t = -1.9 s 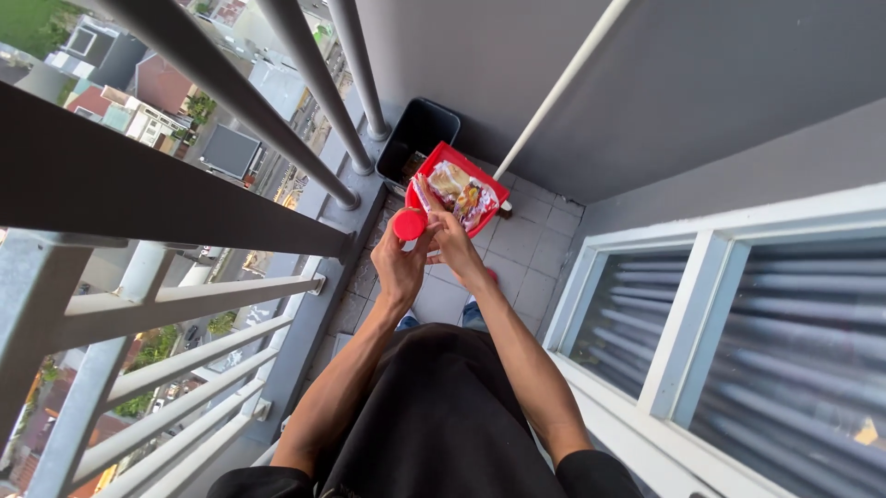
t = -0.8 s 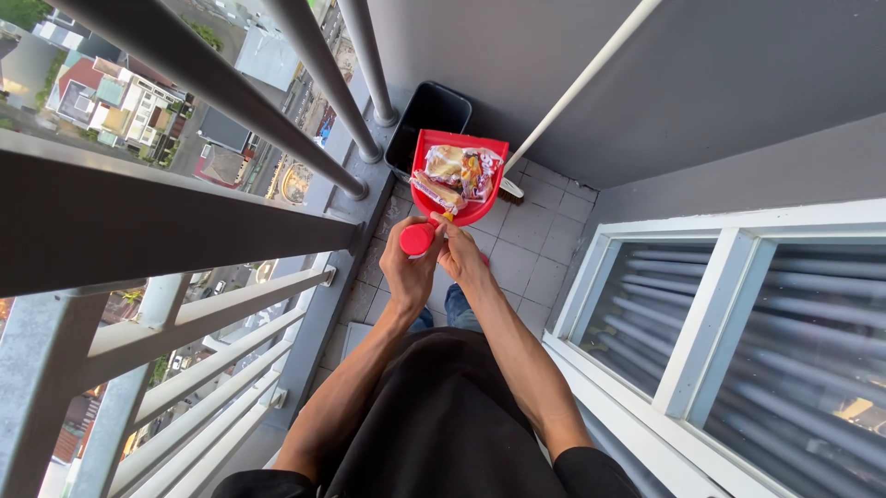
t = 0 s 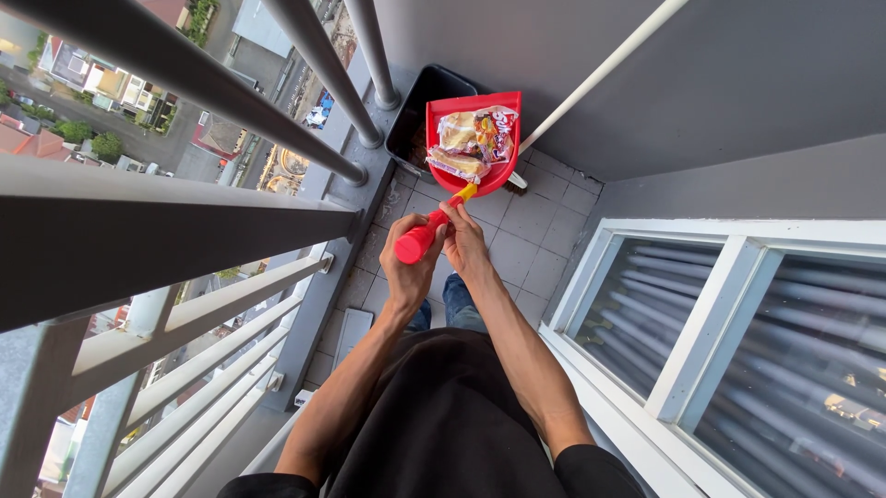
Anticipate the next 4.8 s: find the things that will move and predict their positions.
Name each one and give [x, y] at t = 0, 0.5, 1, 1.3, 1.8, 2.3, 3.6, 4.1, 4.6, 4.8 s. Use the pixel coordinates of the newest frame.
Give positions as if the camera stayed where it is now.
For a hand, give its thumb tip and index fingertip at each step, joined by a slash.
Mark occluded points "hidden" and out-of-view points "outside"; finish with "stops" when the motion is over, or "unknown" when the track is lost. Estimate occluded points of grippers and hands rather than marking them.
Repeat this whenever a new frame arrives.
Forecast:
red long-handled dustpan: [471, 155] [474, 149] [477, 139] [479, 131] [479, 126] [474, 115] [480, 106] [474, 102] [475, 119] [475, 142]
crumpled snack wrappers: [471, 141] [470, 137] [468, 129] [467, 123] [469, 115] [460, 108] [447, 103] [423, 139] stops
left hand: [443, 230]/[422, 220] [449, 242]/[435, 223] [430, 252]/[443, 234] [435, 232]/[445, 231] [438, 242]/[442, 227] [436, 248]/[434, 224] [439, 262]/[437, 232] [437, 261]/[436, 232] [436, 254]/[437, 230] [435, 252]/[445, 236]
right hand: [448, 205]/[449, 199] [455, 205]/[456, 197] [461, 206]/[466, 196] [463, 206]/[468, 194] [459, 204]/[470, 188] [452, 201]/[460, 187] [449, 206]/[468, 185] [447, 205]/[466, 183] [451, 202]/[469, 181] [457, 201]/[460, 190]

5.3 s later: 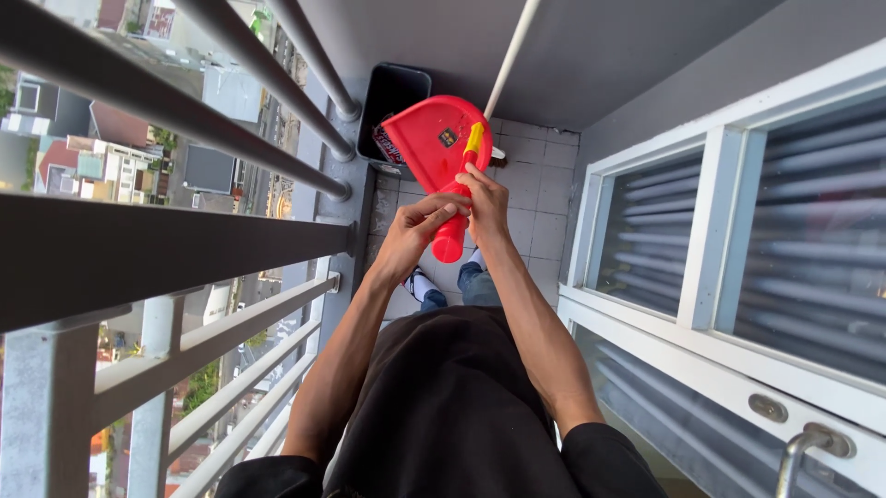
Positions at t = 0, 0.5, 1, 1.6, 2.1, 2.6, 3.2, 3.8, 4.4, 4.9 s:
red long-handled dustpan: [443, 145] [467, 169] [511, 181] [546, 209] [552, 206] [558, 195] [563, 178] [561, 172] [560, 169] [560, 160]
left hand: [449, 205]/[467, 214] [524, 185]/[541, 191] [635, 182]/[639, 157] [674, 148]/[650, 115] [678, 135]/[668, 112] [665, 128]/[648, 102] [654, 113]/[644, 92] [643, 112]/[634, 96] [634, 106]/[626, 91] [635, 97]/[626, 80]
right hand: [462, 176]/[467, 162] [524, 172]/[516, 168] [603, 157]/[589, 159] [651, 145]/[639, 136] [650, 141]/[654, 124] [643, 126]/[647, 116] [648, 112]/[651, 96] [636, 103]/[640, 91] [630, 96]/[634, 85] [634, 96]/[630, 79]

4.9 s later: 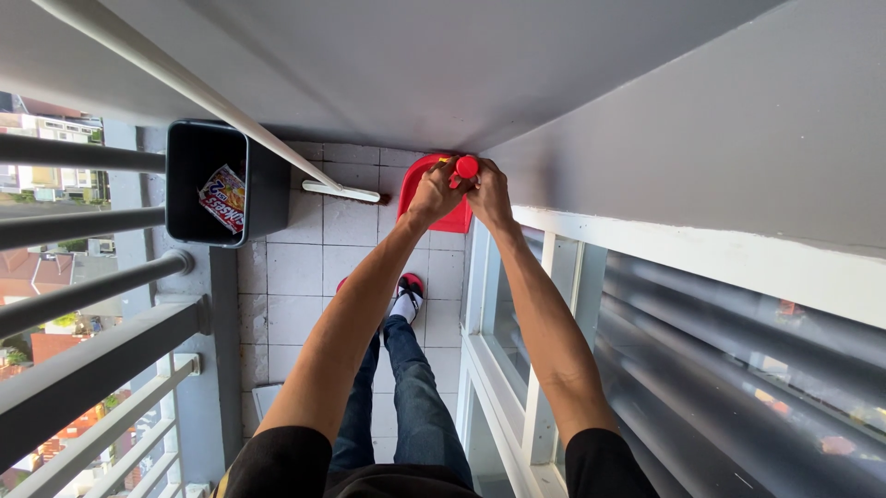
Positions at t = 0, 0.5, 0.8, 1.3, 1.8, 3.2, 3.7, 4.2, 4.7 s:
red long-handled dustpan: [443, 202] [439, 198] [441, 201] [422, 200] stops
white broom with brown grip: [187, 86] [187, 86] [187, 86] [187, 86] [187, 86] [187, 86] [153, 35] [166, 43] [179, 114]
left hand: [473, 181]/[463, 157] [469, 173]/[455, 152] [464, 166]/[456, 149] [466, 160]/[443, 131] [422, 193]/[418, 170] [14, 193]/outside [92, 113]/outside [114, 125]/[70, 48] [140, 187]/[133, 150]
right hand: [471, 181]/[463, 162] [464, 172]/[456, 157] [457, 166]/[456, 151] [463, 164]/[471, 131] [442, 178]/[449, 143] outside outside outside outside

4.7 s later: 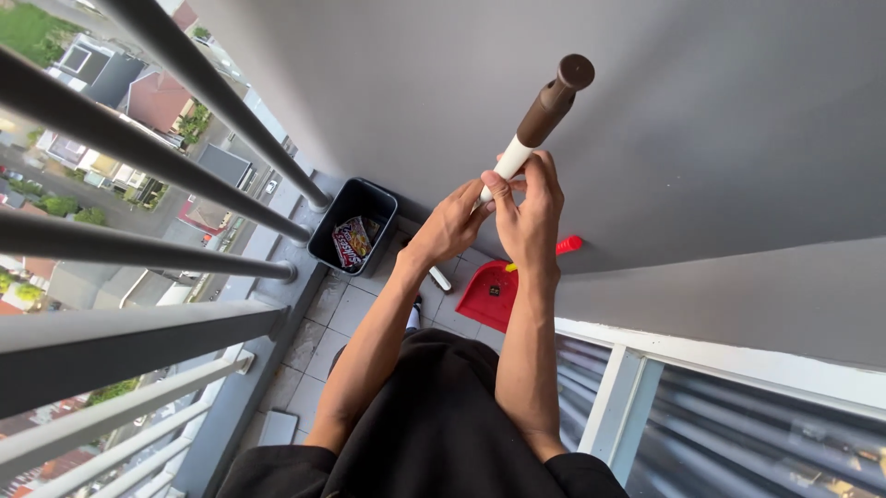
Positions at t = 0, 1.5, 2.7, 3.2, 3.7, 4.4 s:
white broom with brown grip: [496, 180] [476, 331] [622, 384] [661, 353] [680, 315] [688, 269]
left hand: [494, 204]/[495, 188] [483, 352]/[478, 322] [618, 398]/[621, 369] [657, 364]/[657, 335] [673, 326]/[673, 299] [677, 281]/[681, 252]
right hand: [484, 169]/[501, 159] [462, 368]/[477, 334] [652, 399]/[680, 379] [695, 356]/[726, 335] [710, 307]/[738, 290] [706, 257]/[741, 237]

